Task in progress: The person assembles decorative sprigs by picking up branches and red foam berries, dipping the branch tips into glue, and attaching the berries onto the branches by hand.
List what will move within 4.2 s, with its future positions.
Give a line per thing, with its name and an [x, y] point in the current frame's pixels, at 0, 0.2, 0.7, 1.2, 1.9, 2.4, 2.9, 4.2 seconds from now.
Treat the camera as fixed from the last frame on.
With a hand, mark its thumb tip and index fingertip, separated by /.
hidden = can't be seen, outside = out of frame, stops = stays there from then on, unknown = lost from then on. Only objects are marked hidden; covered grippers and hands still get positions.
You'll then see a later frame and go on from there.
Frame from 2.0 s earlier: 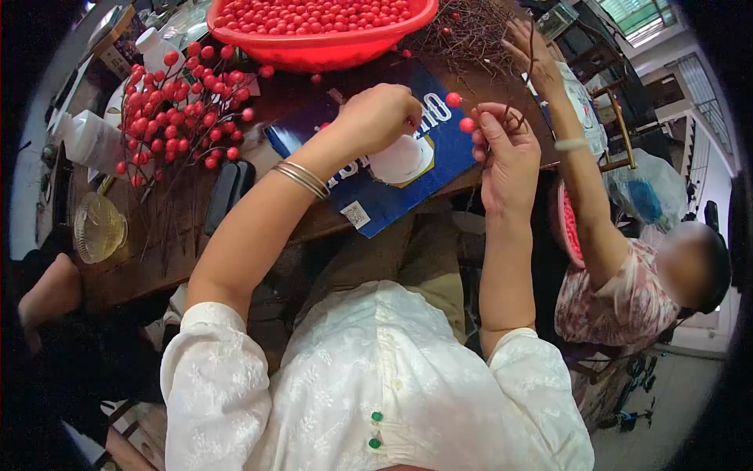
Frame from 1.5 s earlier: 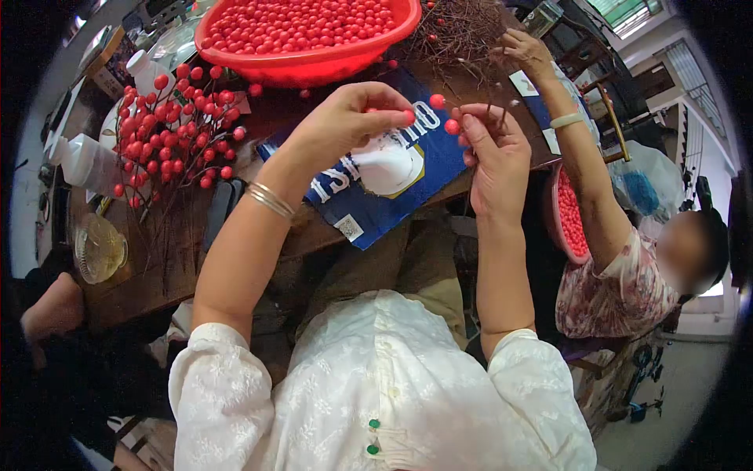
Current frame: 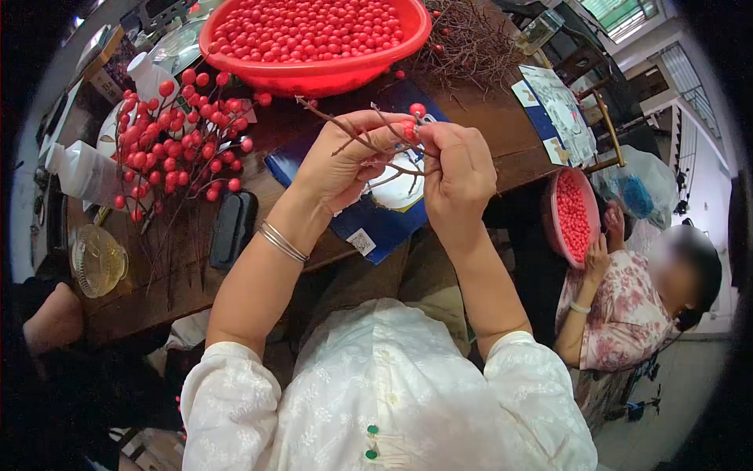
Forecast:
brown branch with red berries: [398, 141] [397, 140] [466, 133] [457, 141] [452, 141] [442, 133] [426, 129] [469, 158]
handful of red foam berries: [406, 130] [405, 130] [362, 142] [367, 141] [373, 145] [387, 137] [386, 133] [379, 146]
left hand: [399, 130]/[407, 125] [400, 131]/[407, 124] [358, 99]/[372, 130] [377, 105]/[394, 119] [384, 114]/[398, 116] [398, 130]/[411, 117] [397, 131]/[407, 120] [382, 125]/[392, 129]
right hand: [434, 148]/[425, 126] [423, 147]/[421, 125] [463, 142]/[459, 115] [460, 128]/[455, 118] [444, 126]/[437, 111] [432, 130]/[431, 120] [421, 132]/[421, 124] [469, 144]/[463, 124]

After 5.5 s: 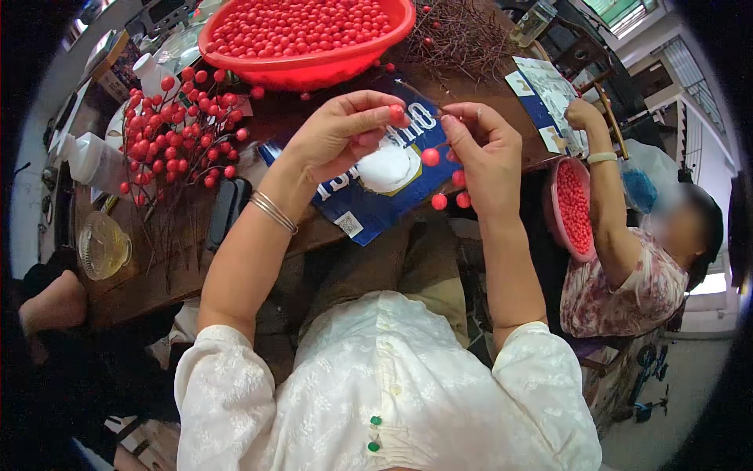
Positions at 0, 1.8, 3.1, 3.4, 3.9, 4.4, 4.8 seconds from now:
brown branch with red berries: [449, 144] [405, 137] [421, 150] [432, 145] [438, 151] [417, 162] [408, 157]
left hand: [388, 119]/[401, 110] [381, 124]/[386, 115] [393, 115]/[396, 108] [393, 106]/[397, 103] [387, 103]/[399, 106] [384, 111]/[401, 100] [382, 119]/[388, 102]
right hand: [446, 123]/[442, 117] [406, 130]/[407, 120] [461, 122]/[411, 106] [472, 121]/[425, 104] [443, 124]/[439, 124] [417, 136]/[421, 141] [409, 136]/[413, 142]

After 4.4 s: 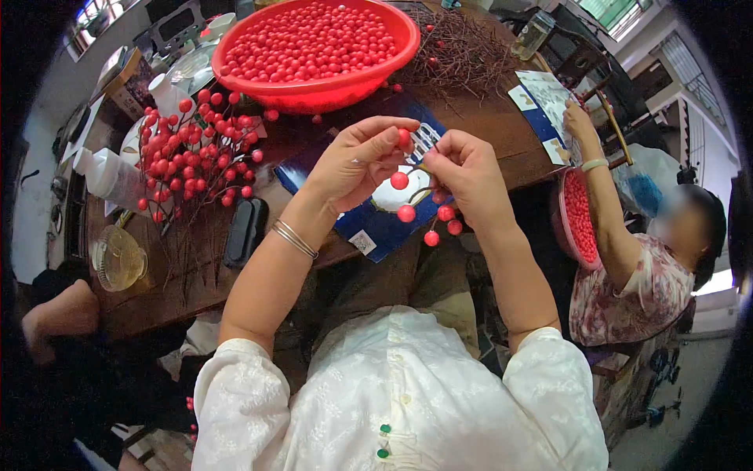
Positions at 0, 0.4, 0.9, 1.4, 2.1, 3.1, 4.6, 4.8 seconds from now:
brown branch with red berries: [426, 184] [417, 179] [409, 178] [407, 179] [409, 191] [414, 184] [435, 128] [443, 124]
handful of red foam berries: [400, 139] [400, 139] [398, 144] [396, 140] [385, 135] [397, 146] hidden hidden
left hand: [394, 136]/[410, 124] [392, 144]/[398, 127] [393, 154]/[394, 136] [390, 146]/[391, 132] [386, 132]/[394, 122] [390, 151]/[397, 135] [324, 38]/[329, 34] [340, 32]/[345, 29]
right hand: [426, 159]/[429, 163] [417, 159]/[422, 165] [410, 158]/[415, 163] [414, 150]/[413, 150] [407, 167]/[402, 168] [409, 160]/[406, 163] [449, 129]/[443, 121] [458, 128]/[453, 121]

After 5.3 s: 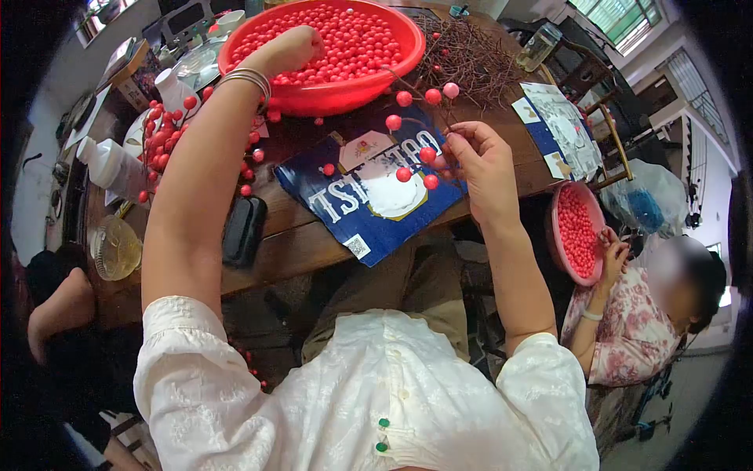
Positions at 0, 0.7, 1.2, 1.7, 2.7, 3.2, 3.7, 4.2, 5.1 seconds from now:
brown branch with red berries: [435, 132] [429, 127] [422, 126] [413, 131] [471, 112] [457, 122] [448, 128] [441, 131] [438, 139]
handful of red foam berries: [315, 52] [389, 144] [399, 139] [402, 144] [403, 162] [414, 157] [416, 156] [417, 158] [414, 163]
left hand: [332, 12]/[338, 16] [408, 139]/[413, 124] [407, 140]/[411, 126] [409, 146]/[411, 134] [407, 130]/[421, 132] [416, 153]/[426, 143] [415, 159]/[418, 143] [412, 161]/[415, 149] [411, 170]/[411, 161]
right hand: [451, 137]/[447, 133] [436, 138]/[438, 135] [432, 145]/[436, 141] [431, 147]/[432, 140] [466, 145]/[469, 118] [448, 157]/[450, 132] [441, 163]/[440, 140] [435, 168]/[441, 146] [432, 178]/[436, 158]

